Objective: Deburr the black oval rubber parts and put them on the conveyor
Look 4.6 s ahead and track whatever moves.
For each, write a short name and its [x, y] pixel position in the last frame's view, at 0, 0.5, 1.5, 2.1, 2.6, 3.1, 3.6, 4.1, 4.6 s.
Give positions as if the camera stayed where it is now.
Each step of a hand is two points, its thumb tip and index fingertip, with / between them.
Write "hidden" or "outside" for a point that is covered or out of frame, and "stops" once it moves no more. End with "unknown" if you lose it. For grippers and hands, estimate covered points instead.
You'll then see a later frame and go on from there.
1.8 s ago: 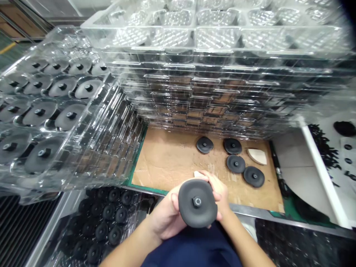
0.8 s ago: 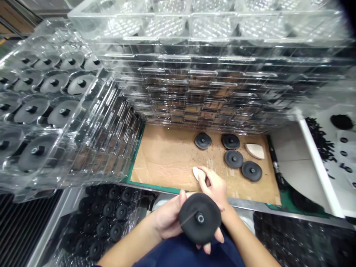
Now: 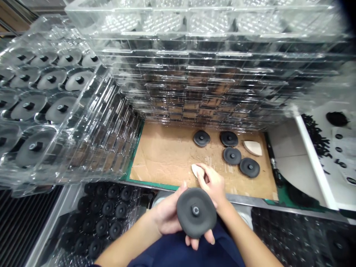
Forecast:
black oval rubber part: [196, 212] [193, 221] [192, 173] [193, 180] [203, 192] [192, 181] [183, 171] [183, 169] [186, 173]
cream triangular deburring pad: [197, 171] [197, 171] [204, 169] [199, 189] [220, 179] [199, 163] [203, 179] [207, 162] [180, 178]
left hand: [190, 178]/[215, 212] [190, 187]/[213, 218] [190, 176]/[189, 158] [204, 191]/[198, 167] [201, 198]/[200, 168] unknown
right hand: [200, 173]/[196, 167] [200, 173]/[196, 166] [213, 174]/[204, 167] [199, 191]/[186, 188] [227, 188]/[211, 182] [202, 178]/[185, 181] [203, 171]/[197, 172] [205, 165]/[201, 158] [194, 187]/[181, 173]

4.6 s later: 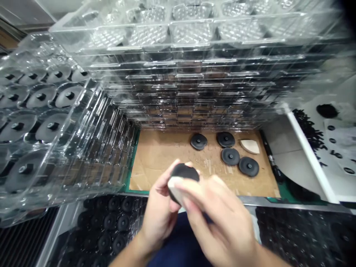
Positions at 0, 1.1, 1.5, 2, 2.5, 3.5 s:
black oval rubber part: [184, 180] [198, 197] [194, 196] [191, 193] [181, 180] [177, 181]
cream triangular deburring pad: [177, 188] [197, 164] [214, 181] [190, 192] [210, 178] [211, 201]
left hand: [183, 203]/[183, 163] [200, 196]/[199, 173] [188, 206]/[194, 173] [186, 200]/[187, 171] [183, 195]/[175, 161] [179, 196]/[170, 161]
right hand: [192, 196]/[178, 183] [210, 172]/[191, 169] [216, 182]/[208, 176] [219, 201]/[197, 191] [205, 179]/[197, 176] [207, 195]/[198, 190]

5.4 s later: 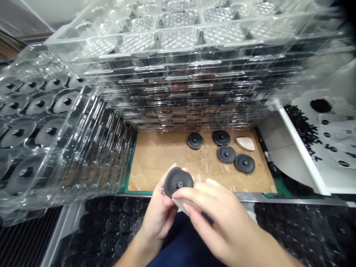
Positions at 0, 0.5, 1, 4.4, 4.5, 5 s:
black oval rubber part: [179, 183] [189, 191] [185, 196] hidden [177, 191] [172, 184]
cream triangular deburring pad: [181, 204] [187, 169] [181, 164] [153, 191] [163, 172] [202, 168]
left hand: [184, 193]/[181, 166] [180, 200]/[188, 172] [175, 207]/[195, 179] unknown
right hand: [180, 197]/[167, 195] [203, 183]/[188, 177] [192, 171]/[176, 168] [172, 191]/[157, 190] [184, 174]/[169, 175] [200, 170]/[192, 158]

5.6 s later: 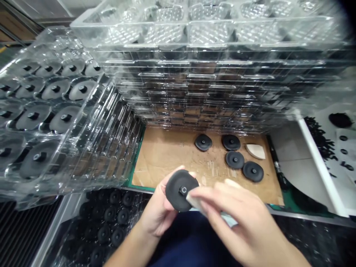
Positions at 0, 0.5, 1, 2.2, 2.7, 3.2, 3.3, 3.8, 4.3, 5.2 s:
black oval rubber part: [182, 190] [180, 198] [191, 210] [183, 187] [188, 190] [193, 211] [191, 207] [186, 201] [194, 193] [203, 204]
cream triangular deburring pad: [195, 201] [209, 173] [181, 185] [183, 208] [202, 189] [199, 170] [198, 167] [197, 175] stops
left hand: [173, 209]/[183, 170] [172, 207]/[187, 175] [190, 200]/[199, 176] [187, 204]/[185, 168] [186, 207]/[188, 169] [198, 204]/[208, 192] [190, 202]/[206, 188] [165, 194]/[199, 189] [198, 213]/[180, 171] [205, 228]/[184, 167]
right hand: [201, 204]/[187, 198] [210, 171]/[201, 166] [212, 199]/[190, 189] [193, 211]/[176, 200] [211, 194]/[195, 184] [198, 189]/[179, 191] [203, 171]/[190, 169] [207, 177]/[198, 175] [214, 186]/[208, 178] [221, 215]/[217, 208]

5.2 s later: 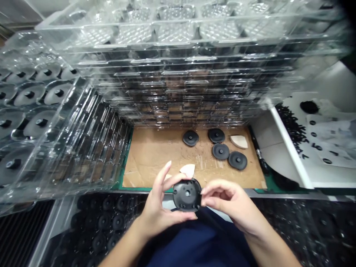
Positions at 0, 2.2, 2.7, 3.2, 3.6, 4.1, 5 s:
cream triangular deburring pad: [188, 171] [188, 171] [188, 171] [187, 171] [192, 167] [181, 191] [194, 177]
black oval rubber part: hidden outside [207, 191] [163, 174] [161, 173] [163, 175] [176, 186]
right hand: [203, 202]/[201, 197] outside [198, 220]/[201, 169] [188, 177]/[190, 168] [190, 171]/[187, 164] [183, 186]/[174, 178] [197, 186]/[186, 181]

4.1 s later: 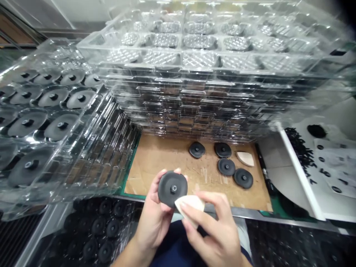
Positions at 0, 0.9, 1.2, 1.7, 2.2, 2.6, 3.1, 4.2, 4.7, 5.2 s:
cream triangular deburring pad: [190, 208] [204, 194] [208, 195] [211, 188] [193, 191] [200, 192] [209, 192] [178, 206] [191, 196] hidden
black oval rubber part: [172, 189] [185, 202] [188, 201] [187, 197] [183, 194] [177, 188] [175, 181] [188, 196] [192, 222] hidden
left hand: [175, 203]/[167, 173] [177, 213]/[182, 179] [182, 215]/[183, 179] [185, 216]/[176, 177] [190, 209]/[174, 175] [179, 204]/[168, 167] [170, 189]/[168, 166] [193, 217]/[192, 185] [192, 225]/[197, 205] unknown
right hand: [192, 202]/[184, 194] [207, 204]/[196, 198] [210, 205]/[200, 196] [206, 210]/[198, 198] [201, 200]/[192, 187] [204, 199]/[194, 188] [209, 196]/[201, 193] [196, 214]/[182, 207] [195, 203]/[179, 206] [194, 203]/[178, 204]

